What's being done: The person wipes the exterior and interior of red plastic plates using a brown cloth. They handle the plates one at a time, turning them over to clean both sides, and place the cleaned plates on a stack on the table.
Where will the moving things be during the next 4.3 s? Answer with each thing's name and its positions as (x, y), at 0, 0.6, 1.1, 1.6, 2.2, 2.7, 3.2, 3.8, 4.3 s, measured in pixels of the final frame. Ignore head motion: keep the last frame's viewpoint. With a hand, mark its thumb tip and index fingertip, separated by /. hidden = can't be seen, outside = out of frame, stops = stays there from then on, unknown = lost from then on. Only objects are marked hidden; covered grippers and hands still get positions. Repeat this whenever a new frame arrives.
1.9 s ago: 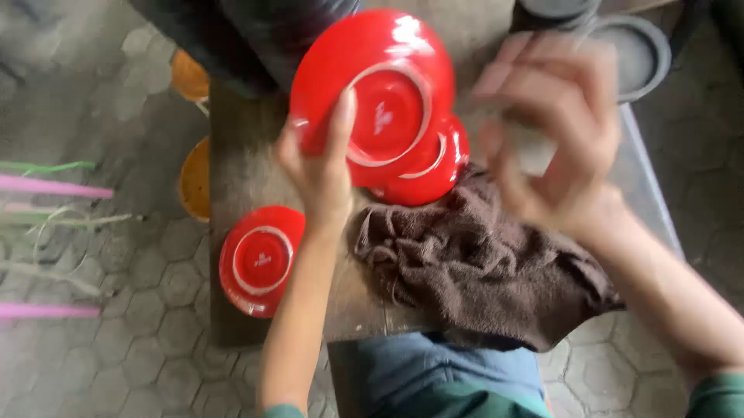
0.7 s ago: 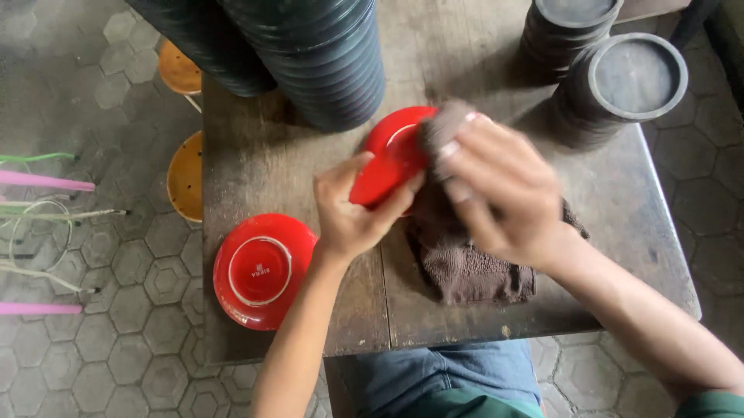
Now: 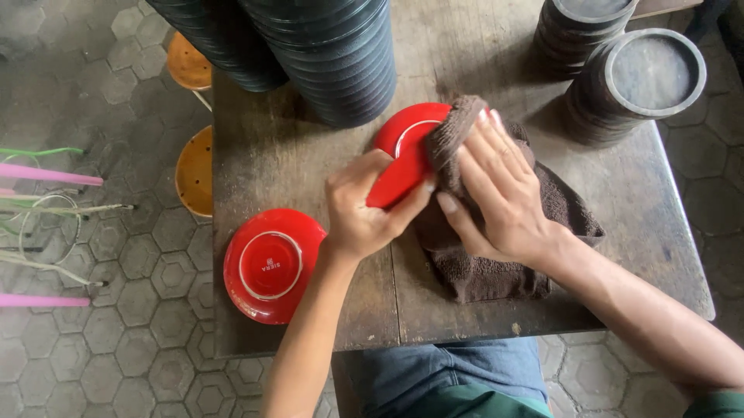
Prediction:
red plate: (409, 168) (444, 195) (417, 157) (412, 175) (400, 156) (417, 150) (429, 184) (435, 178) (447, 187)
brown cloth: (494, 221) (513, 238) (536, 227) (531, 221) (532, 224) (536, 221) (532, 220) (514, 224) (512, 220)
left hand: (429, 176)/(412, 182) (474, 209)/(436, 209) (420, 181)/(399, 201) (429, 201)/(389, 217) (401, 173)/(392, 178) (406, 173)/(393, 188) (445, 196)/(428, 198) (442, 196)/(430, 199) (466, 205)/(448, 196)
right hand: (446, 198)/(455, 153) (518, 169)/(503, 144) (471, 203)/(466, 160) (475, 215)/(460, 179) (472, 194)/(466, 151) (459, 213)/(451, 171) (478, 194)/(480, 182) (472, 208)/(461, 165) (531, 143)/(511, 103)

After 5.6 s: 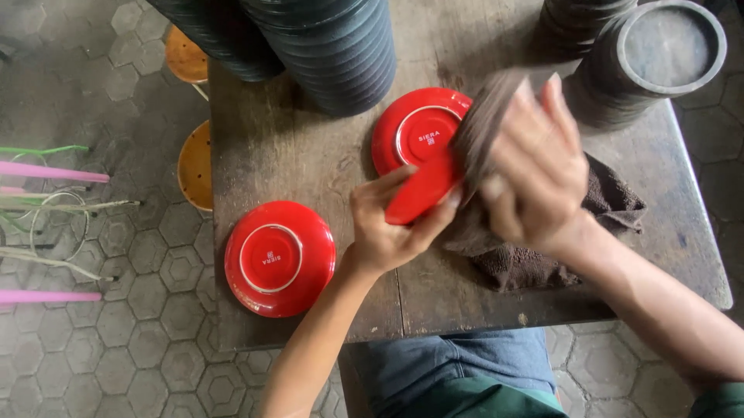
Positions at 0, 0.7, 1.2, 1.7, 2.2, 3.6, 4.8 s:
red plate: (439, 174) (427, 155) (465, 154) (431, 198) (427, 164) (408, 153) (400, 129)
brown cloth: (529, 203) (534, 197) (548, 211) (572, 188) (561, 199) (546, 199) (534, 191)
left hand: (455, 196)/(446, 203) (436, 181)/(424, 196) (459, 199)/(419, 219) (463, 214)/(430, 221) (449, 190)/(447, 196) (420, 166)/(404, 167) (348, 149)/(347, 109)
right hand: (501, 181)/(478, 134) (511, 149)/(511, 91) (563, 80)/(548, 127) (457, 204)/(446, 171) (503, 155)/(489, 118) (478, 184)/(465, 139) (448, 202)/(438, 173)

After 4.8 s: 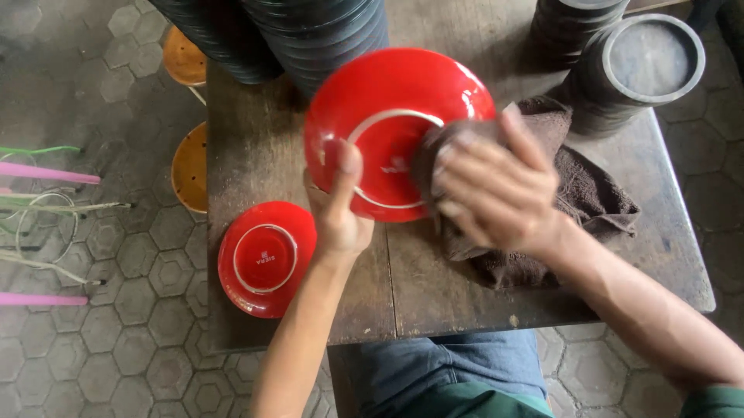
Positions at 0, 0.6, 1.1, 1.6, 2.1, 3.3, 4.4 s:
red plate: (400, 135) (351, 121) (441, 181) (400, 140) (414, 145) (384, 138) (433, 132)
brown cloth: (529, 197) (533, 188) (536, 207) (541, 183) (533, 167) (529, 179) (520, 227)
left hand: (349, 153)/(348, 114) (284, 147)/(284, 110) (455, 199)/(449, 162) (380, 158)/(365, 138) (346, 175)/(352, 217) (282, 133)/(332, 97) (471, 197)/(326, 138)
right hand: (445, 206)/(436, 179) (464, 193)/(446, 151) (505, 127)/(490, 106) (476, 166)/(461, 118) (428, 200)/(422, 175) (474, 179)/(459, 146) (495, 129)/(476, 111)

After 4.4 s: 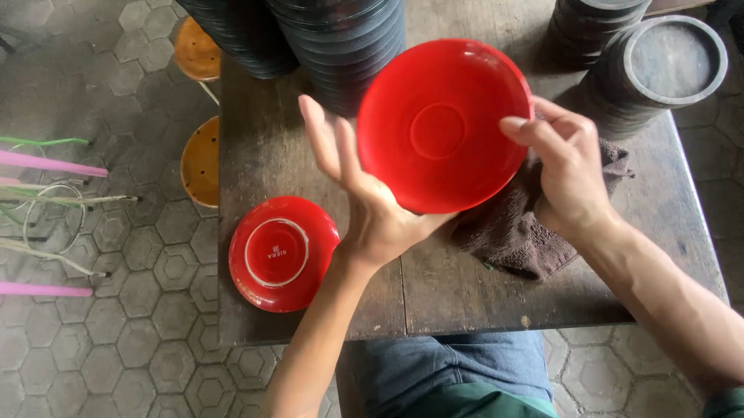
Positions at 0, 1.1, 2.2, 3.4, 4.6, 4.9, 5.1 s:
red plate: (444, 125) (376, 117) (383, 125) (379, 126) (374, 113) (383, 112) (427, 130)
brown cloth: (529, 221) (661, 190) (531, 199) (543, 240) (458, 211) (461, 202) (463, 214)
left hand: (480, 191)/(340, 127) (328, 127)/(310, 141) (340, 130)/(309, 133) (326, 140)/(316, 117) (299, 169)/(293, 152) (305, 161)/(314, 132) (342, 155)/(373, 124)
right hand: (505, 125)/(487, 106) outside (670, 102)/(621, 132) (562, 257)/(556, 255) (407, 224)/(444, 231) (418, 225)/(469, 234) (422, 226)/(474, 234)

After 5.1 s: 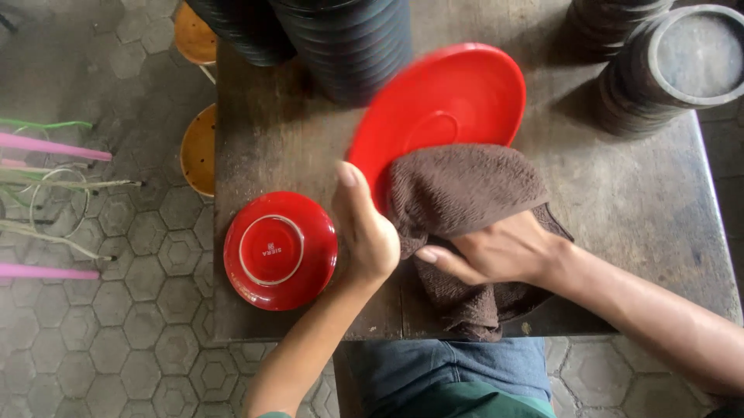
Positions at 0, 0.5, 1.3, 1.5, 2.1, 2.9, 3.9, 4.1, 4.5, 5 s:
red plate: (435, 131) (418, 125) (451, 121) (471, 141) (454, 136) (406, 134) (435, 145) (431, 137) (447, 136) (452, 135)
brown cloth: (471, 221) (475, 206) (479, 211) (481, 220) (468, 226) (472, 201) (489, 187) (480, 198) (481, 209) (472, 214)
left hand: (343, 157)/(377, 122) (351, 173)/(362, 210) (346, 145)/(407, 113) (396, 173)/(448, 167) (367, 143)/(433, 121) (288, 142)/(356, 102) (358, 144)/(425, 122) (341, 150)/(405, 126) (322, 176)/(390, 154) (345, 135)/(421, 117)
right hand: (427, 233)/(481, 241) (425, 232)/(489, 249) (428, 228)/(464, 216) (418, 236)/(457, 223) (403, 251)/(444, 236) (427, 230)/(482, 227) (432, 221)/(466, 201) (421, 229)/(461, 217) (429, 243)/(445, 214) (415, 244)/(469, 255)

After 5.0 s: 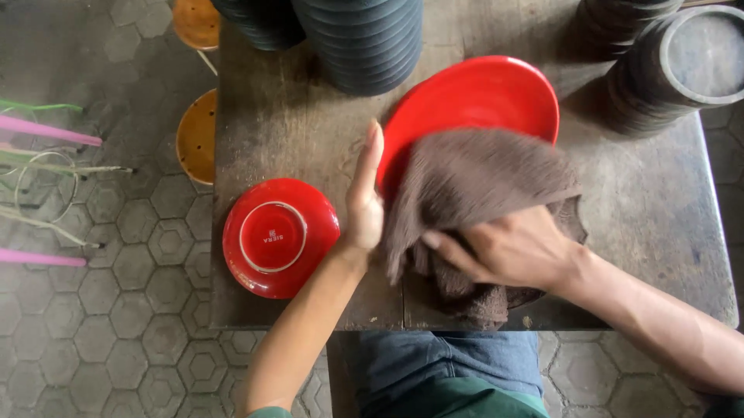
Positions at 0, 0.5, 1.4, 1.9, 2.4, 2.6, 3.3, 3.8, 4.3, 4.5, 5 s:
red plate: (467, 128) (447, 113) (513, 165) (526, 164) (499, 153) (479, 167) (457, 192) (468, 197) (421, 133) (404, 127) (429, 141)
brown cloth: (482, 209) (482, 202) (522, 195) (529, 189) (546, 184) (536, 190) (538, 206) (552, 199) (533, 197) (537, 184) (517, 193)
left hand: (359, 123)/(435, 109) (338, 138)/(369, 117) (426, 167)/(467, 160) (455, 184)/(471, 194) (448, 191)/(500, 139) (467, 181)/(470, 130) (439, 147)/(461, 164) (414, 143)/(462, 141) (353, 133)/(368, 102) (346, 148)/(357, 111) (374, 164)/(378, 125)
right hand: (425, 237)/(477, 250) (430, 232)/(465, 233) (505, 202)/(515, 212) (522, 193)/(546, 216) (602, 97)/(564, 130) (579, 93)/(553, 104) (527, 117)/(521, 147) (520, 112)/(527, 133) (525, 114)/(529, 145) (541, 132)/(529, 152) (456, 205)/(469, 213)

